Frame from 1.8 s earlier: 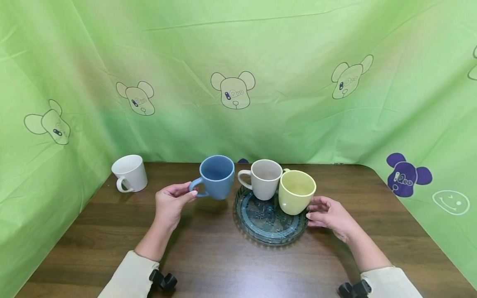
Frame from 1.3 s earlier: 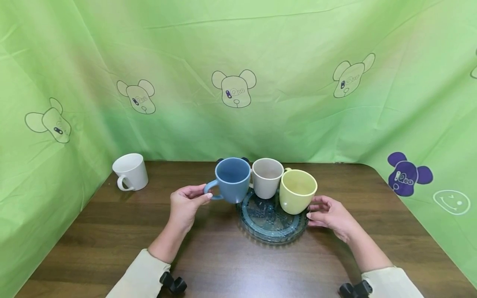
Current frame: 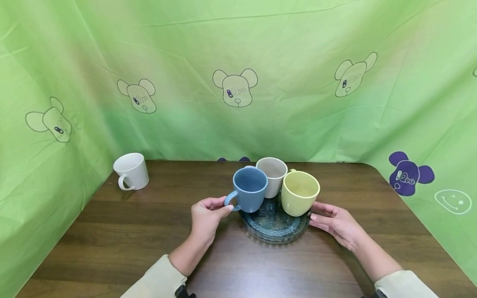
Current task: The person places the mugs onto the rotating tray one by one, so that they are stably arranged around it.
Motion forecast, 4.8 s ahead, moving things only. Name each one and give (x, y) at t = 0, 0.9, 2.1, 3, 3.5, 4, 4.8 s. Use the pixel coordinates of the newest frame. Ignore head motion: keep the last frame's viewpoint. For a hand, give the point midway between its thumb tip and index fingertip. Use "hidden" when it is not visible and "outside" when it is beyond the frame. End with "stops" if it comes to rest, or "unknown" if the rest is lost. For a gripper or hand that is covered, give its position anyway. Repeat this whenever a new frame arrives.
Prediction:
blue mug: (250, 189) (258, 188) (251, 184) (255, 175) stops
round blue-green glass rotating tray: (274, 214) (274, 215) (266, 208) stops
left hand: (243, 202) (251, 200) (244, 191) (245, 199) (240, 196) (222, 196) (189, 189)
right hand: (324, 209) (325, 213) (316, 207) (314, 199) (316, 198) (314, 199) (313, 207)

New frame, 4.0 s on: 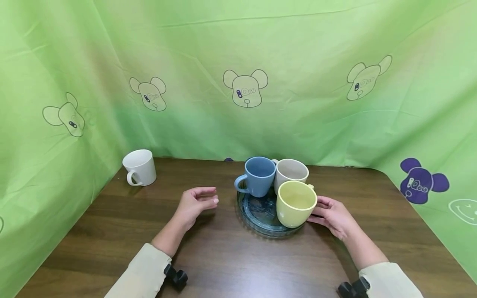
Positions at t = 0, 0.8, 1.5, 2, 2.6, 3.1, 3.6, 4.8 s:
left hand: (229, 196) (196, 188) (168, 182) (151, 180) (141, 178) (145, 177) stops
right hand: (321, 203) (321, 211) (322, 211) (320, 208) (322, 211) stops

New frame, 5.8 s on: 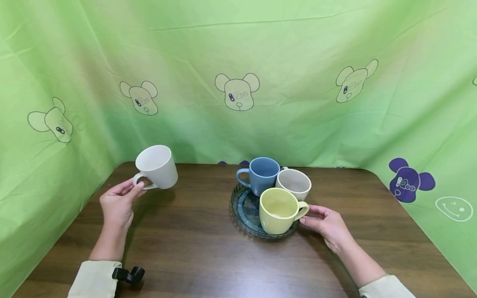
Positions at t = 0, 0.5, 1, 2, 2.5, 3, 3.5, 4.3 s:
white mug: (157, 167) (169, 169) (181, 172) (204, 175) (222, 179) (238, 183) (246, 188) (246, 190)
left hand: (153, 180) (164, 181) (174, 184) (198, 187) (218, 193) (234, 197) (246, 202) (249, 209)

